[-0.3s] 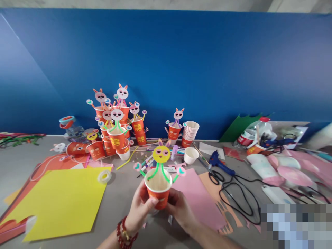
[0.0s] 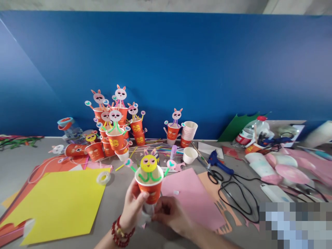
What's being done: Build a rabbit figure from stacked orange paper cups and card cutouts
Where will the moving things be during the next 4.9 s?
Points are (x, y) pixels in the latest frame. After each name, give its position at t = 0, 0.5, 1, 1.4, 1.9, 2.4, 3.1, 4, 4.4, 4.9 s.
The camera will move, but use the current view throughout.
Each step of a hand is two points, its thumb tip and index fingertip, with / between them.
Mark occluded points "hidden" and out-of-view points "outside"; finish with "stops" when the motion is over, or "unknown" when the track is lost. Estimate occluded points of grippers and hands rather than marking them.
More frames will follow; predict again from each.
orange cup with yellow rabbit face and green arms: (150, 186) (159, 190) (151, 186) (144, 182) (159, 190) (152, 186) (148, 184) (160, 189) (159, 189) (159, 181)
left hand: (147, 192)/(147, 176) (157, 199)/(156, 179) (149, 193)/(149, 176) (142, 188)/(142, 173) (156, 198)/(155, 179) (151, 196)/(150, 178) (145, 191)/(145, 174) (159, 200)/(157, 176) (158, 198)/(156, 177) (162, 195)/(159, 178)
right hand: (150, 219)/(155, 216) (157, 204)/(159, 203) (154, 208)/(158, 207) (149, 222)/(155, 220) (155, 206)/(159, 204) (156, 203)/(159, 204) (152, 215)/(155, 216) (156, 201)/(160, 202) (156, 201)/(159, 202) (160, 193)/(162, 196)

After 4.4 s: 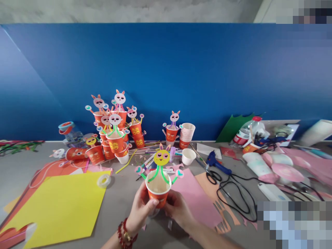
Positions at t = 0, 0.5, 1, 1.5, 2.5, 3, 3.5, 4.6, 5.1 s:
orange cup with yellow rabbit face and green arms: (158, 190) (158, 182) (154, 176) (154, 175) (104, 177) (96, 164) (107, 165) stops
left hand: (157, 199)/(155, 179) (161, 196)/(159, 180) (157, 188)/(153, 173) (157, 186)/(153, 171) (111, 185)/(104, 176) (99, 170)/(92, 167) (105, 176)/(99, 174) (107, 185)/(102, 178) (107, 186)/(103, 178)
right hand: (156, 202)/(159, 204) (159, 194)/(162, 197) (159, 194)/(162, 199) (160, 191)/(161, 192) (162, 190)/(162, 195) stops

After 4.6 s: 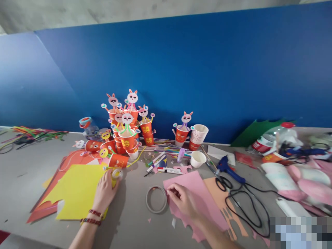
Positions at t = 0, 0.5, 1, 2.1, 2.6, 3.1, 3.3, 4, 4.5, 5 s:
orange cup with yellow rabbit face and green arms: (119, 160) (119, 160) hidden (167, 195) (170, 191) (176, 182) (193, 181) (173, 182) (174, 182) (174, 185)
orange cup with yellow rabbit face and orange arms: (108, 147) (108, 147) (108, 147) (108, 147) (105, 149) (131, 172) (149, 187) (158, 192) (160, 195) (161, 194)
right hand: (168, 190)/(168, 195) (169, 190)/(169, 195) (167, 189)/(168, 194) (165, 202)/(165, 183) (173, 194)/(171, 181) (179, 188)/(180, 172) (196, 190)/(200, 169) (176, 186)/(186, 164) (174, 190)/(186, 166) (174, 192)/(185, 170)

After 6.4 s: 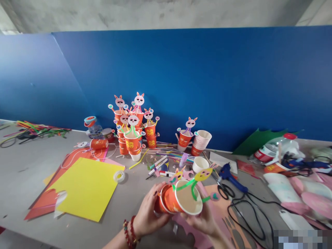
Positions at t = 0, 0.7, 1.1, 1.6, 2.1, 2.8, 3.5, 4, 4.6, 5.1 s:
orange cup with yellow rabbit face and green arms: (183, 198) (175, 189) (173, 187) (175, 188) (177, 190) (171, 182) (182, 178) (152, 165) (142, 165) (151, 167)
orange cup with yellow rabbit face and orange arms: (164, 199) (166, 203) (164, 202) (165, 203) (166, 203) (166, 200) (173, 200) (155, 188) (148, 189) (155, 192)
left hand: (169, 214)/(164, 187) (169, 215)/(162, 184) (168, 211)/(161, 181) (170, 211)/(163, 181) (170, 213)/(163, 182) (169, 210)/(163, 179) (168, 211)/(171, 191) (156, 192)/(153, 177) (148, 194)/(147, 179) (156, 197)/(153, 181)
right hand: (180, 211)/(179, 189) (175, 194)/(176, 181) (174, 197)/(176, 181) (175, 197)/(180, 177) (179, 194)/(184, 173) (171, 204)/(171, 183) (176, 197)/(174, 183) (220, 196)/(218, 195) (207, 197)/(203, 192) (225, 194)/(227, 198)

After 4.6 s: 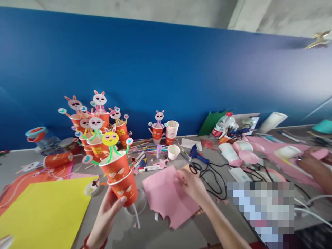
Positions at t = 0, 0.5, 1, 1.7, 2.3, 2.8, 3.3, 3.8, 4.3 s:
orange cup with yellow rabbit face and green arms: (116, 168) (125, 166) (127, 162) (139, 161) (143, 161) (144, 160) (146, 159) (145, 158) (135, 156)
orange cup with yellow rabbit face and orange arms: (124, 190) (132, 190) (132, 184) (139, 186) (142, 186) (143, 183) (144, 182) (144, 181) (137, 177)
black-handled scissors: (190, 163) (191, 166) (183, 179) (164, 209) (162, 208) (162, 202) (163, 200) (163, 199) (164, 184)
left hand: (124, 194)/(123, 180) (132, 195)/(130, 180) (132, 190)/(131, 174) (138, 192)/(139, 173) (141, 192)/(142, 173) (142, 189)/(144, 171) (144, 187)/(145, 170) (145, 186)/(145, 170) (137, 182)/(137, 167)
right hand: (182, 177)/(178, 174) (195, 169)/(196, 172) unknown

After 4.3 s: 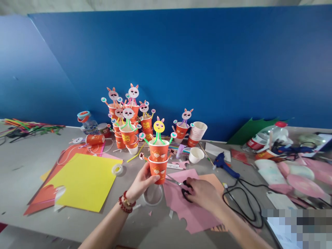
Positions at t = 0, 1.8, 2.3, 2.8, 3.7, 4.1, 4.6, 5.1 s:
orange cup with yellow rabbit face and green arms: (159, 151) hidden (185, 181) (189, 181) (210, 158) (200, 165) (196, 162) (193, 162)
orange cup with yellow rabbit face and orange arms: (158, 171) hidden (168, 207) (174, 202) (186, 171) (178, 178) stops
orange cup with pink rabbit face and purple arms: (95, 140) hidden (150, 187) (157, 182) (160, 191) (159, 191) (161, 194) (161, 197)
black-handled scissors: (181, 185) (183, 198) stops

